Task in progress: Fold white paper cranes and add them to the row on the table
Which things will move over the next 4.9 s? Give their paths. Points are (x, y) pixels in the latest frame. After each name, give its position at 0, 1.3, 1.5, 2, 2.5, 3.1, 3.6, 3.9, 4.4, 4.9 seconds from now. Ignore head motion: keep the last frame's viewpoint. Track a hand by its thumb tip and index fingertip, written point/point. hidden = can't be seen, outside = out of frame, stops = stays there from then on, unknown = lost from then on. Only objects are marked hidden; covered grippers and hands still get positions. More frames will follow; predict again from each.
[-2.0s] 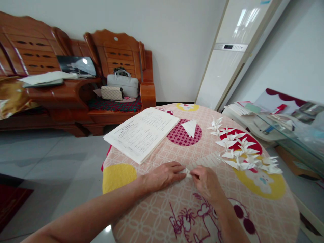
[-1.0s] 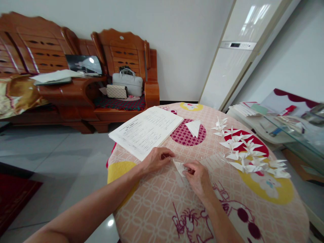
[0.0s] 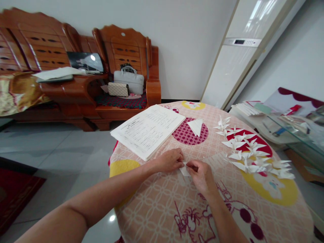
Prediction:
left hand: (182, 166)/(180, 168) (178, 164)/(176, 165) (178, 164)/(176, 166) (177, 164)/(175, 164) (174, 163)/(175, 163) (175, 160)/(172, 165) (173, 163)/(172, 165) (172, 163)/(173, 163) (173, 162)/(175, 162) (177, 163)/(176, 162)
right hand: (189, 168)/(185, 167) (187, 171)/(184, 176) (186, 171)/(184, 176) (185, 173)/(183, 177) (186, 178)/(180, 173) (186, 179)/(179, 173) (186, 178)/(179, 170) stops

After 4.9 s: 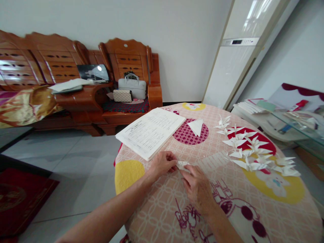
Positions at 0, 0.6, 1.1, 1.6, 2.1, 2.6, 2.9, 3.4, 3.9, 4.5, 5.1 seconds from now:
left hand: (177, 163)/(177, 162) (178, 162)/(179, 159) (175, 163)/(178, 161) (176, 158)/(174, 160) (176, 163)/(177, 163) (173, 160)/(174, 161) (175, 156)/(179, 157) (179, 163)/(181, 165) (178, 164)/(180, 166) (172, 169)/(179, 168) (172, 168)/(176, 168)
right hand: (186, 178)/(178, 170) (188, 166)/(187, 159) (187, 168)/(185, 161) (187, 169)/(185, 162) (188, 169)/(185, 163) (188, 171)/(183, 168) (187, 172)/(183, 168) (190, 171)/(185, 173) (189, 173)/(182, 167) (188, 179)/(178, 169) (187, 180)/(178, 169)

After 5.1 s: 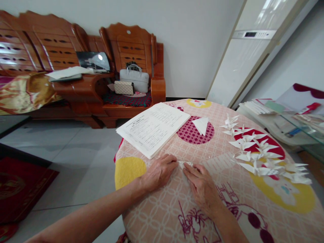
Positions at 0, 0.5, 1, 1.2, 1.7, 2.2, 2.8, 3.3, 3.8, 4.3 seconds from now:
partly folded white paper crane: (184, 166) (186, 167) (189, 167) (194, 167) (197, 171) (196, 171) (197, 167) (200, 165) (200, 166) (197, 166)
left hand: (175, 168)/(180, 167) (174, 168)/(181, 165) (184, 163)/(181, 164) (190, 160)/(188, 161) (203, 158)/(198, 163) (200, 155)/(196, 163) (198, 154)/(197, 161) (201, 155)/(198, 159) (200, 155)/(197, 160) (204, 162)/(197, 165)
right hand: (191, 181)/(181, 169) (193, 177)/(185, 176) (196, 176)/(191, 176) (201, 168)/(200, 160) (205, 167)/(202, 173) (202, 167)/(201, 174) (201, 166)/(199, 171) (206, 163)/(201, 168) (206, 163)/(200, 170) (204, 165)/(199, 170)

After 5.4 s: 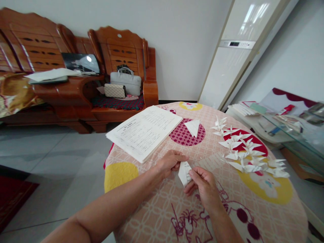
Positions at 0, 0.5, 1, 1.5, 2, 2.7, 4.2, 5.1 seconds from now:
left hand: (192, 157)/(181, 162) (193, 157)/(183, 163) (180, 165)/(182, 166) (176, 169)/(183, 172) (181, 171)/(183, 173) (182, 174)/(192, 171) (187, 183)/(194, 177) (193, 181)/(192, 176)
right hand: (190, 170)/(188, 178) (190, 172)/(191, 179) (191, 176)/(185, 175) (196, 177)/(187, 175) (195, 177)/(188, 175) (201, 180)/(192, 176) (205, 184)/(196, 184) (205, 183)/(196, 184)

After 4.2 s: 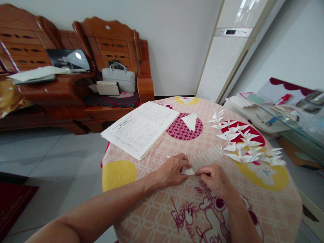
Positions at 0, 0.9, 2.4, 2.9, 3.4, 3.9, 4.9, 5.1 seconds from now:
left hand: (186, 177)/(192, 170) (192, 174)/(191, 170) (191, 169)/(191, 170) (175, 163)/(182, 161) (176, 164)/(183, 162) (175, 165)/(180, 165) stops
right hand: (203, 176)/(194, 177) (203, 176)/(194, 177) (195, 169)/(194, 169) (189, 165)/(189, 158) (191, 166)/(186, 158) (190, 167)/(182, 163) (181, 175)/(179, 174) (181, 174)/(179, 175)

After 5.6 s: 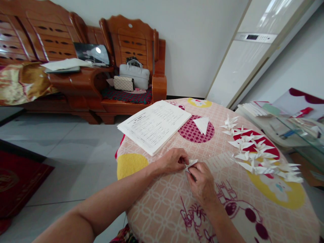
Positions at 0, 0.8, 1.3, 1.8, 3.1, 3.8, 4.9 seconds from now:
left hand: (183, 166)/(188, 165) (188, 160)/(185, 163) (186, 160)/(185, 163) (186, 158)/(184, 161) (185, 159)/(194, 164) (183, 167)/(190, 170) (186, 165)/(189, 168)
right hand: (190, 171)/(186, 174) (195, 169)/(192, 172) (197, 161)/(194, 163) (194, 160)/(194, 164) (193, 170)/(189, 170) (195, 171)/(190, 171) (196, 170)/(191, 171)

